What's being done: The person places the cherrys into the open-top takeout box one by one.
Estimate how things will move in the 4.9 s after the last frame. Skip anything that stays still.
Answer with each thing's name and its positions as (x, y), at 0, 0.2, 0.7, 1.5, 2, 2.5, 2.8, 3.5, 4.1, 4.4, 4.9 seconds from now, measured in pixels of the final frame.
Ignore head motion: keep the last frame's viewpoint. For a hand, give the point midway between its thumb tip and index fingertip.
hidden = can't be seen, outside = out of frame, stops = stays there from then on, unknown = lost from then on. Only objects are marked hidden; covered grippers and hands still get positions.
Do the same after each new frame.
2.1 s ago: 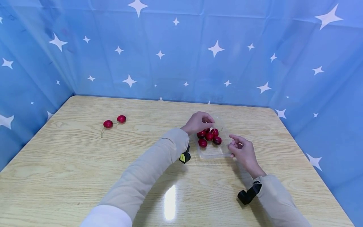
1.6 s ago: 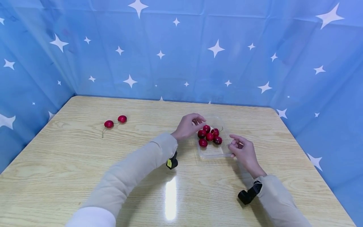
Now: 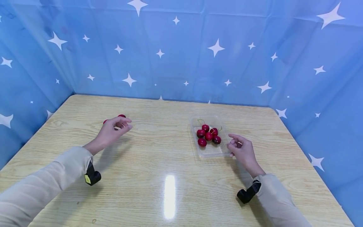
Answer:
red cherry with stem: (107, 124) (107, 124) (107, 124) (107, 124) (108, 123) (108, 123) (109, 124) (107, 122) (103, 116) (106, 116) (113, 121)
left hand: (136, 125) (127, 123) (107, 121) (107, 129) (107, 131) (106, 130) (105, 129) (101, 125) (96, 117) (101, 113) (116, 112)

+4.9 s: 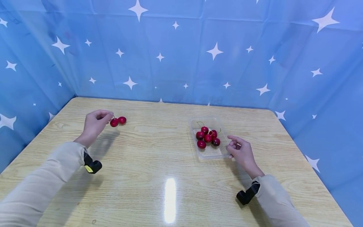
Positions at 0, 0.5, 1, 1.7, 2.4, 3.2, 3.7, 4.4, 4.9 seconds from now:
red cherry with stem: (114, 122) (130, 128) (145, 140) (179, 135) (201, 130) (210, 133) (211, 129) stops
left hand: (116, 114) (133, 120) (149, 132) (186, 127) (209, 120) (215, 123) stops

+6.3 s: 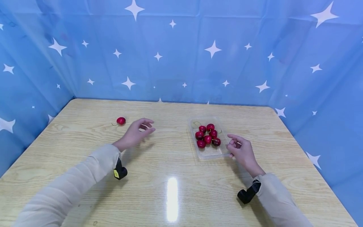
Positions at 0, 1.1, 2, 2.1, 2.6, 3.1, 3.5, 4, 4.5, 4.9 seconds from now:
red cherry with stem: (121, 121) (121, 121) (121, 120) (121, 121) (122, 119) (124, 118) (132, 120) (151, 129) (167, 142) (179, 144)
left hand: (158, 126) (118, 120) (119, 124) (119, 124) (124, 120) (128, 114) (137, 116) (155, 123) (173, 136) (187, 139)

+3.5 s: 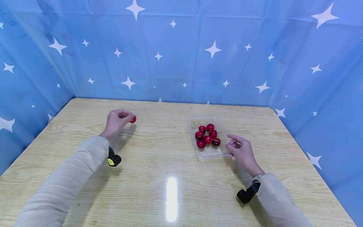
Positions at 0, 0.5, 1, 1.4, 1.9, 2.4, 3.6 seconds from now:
red cherry with stem: (132, 119) (151, 129) (167, 141) (178, 143) (198, 142) (208, 137) (211, 147)
left hand: (137, 115) (155, 123) (173, 136) (186, 138) (209, 136) (219, 131) (221, 139)

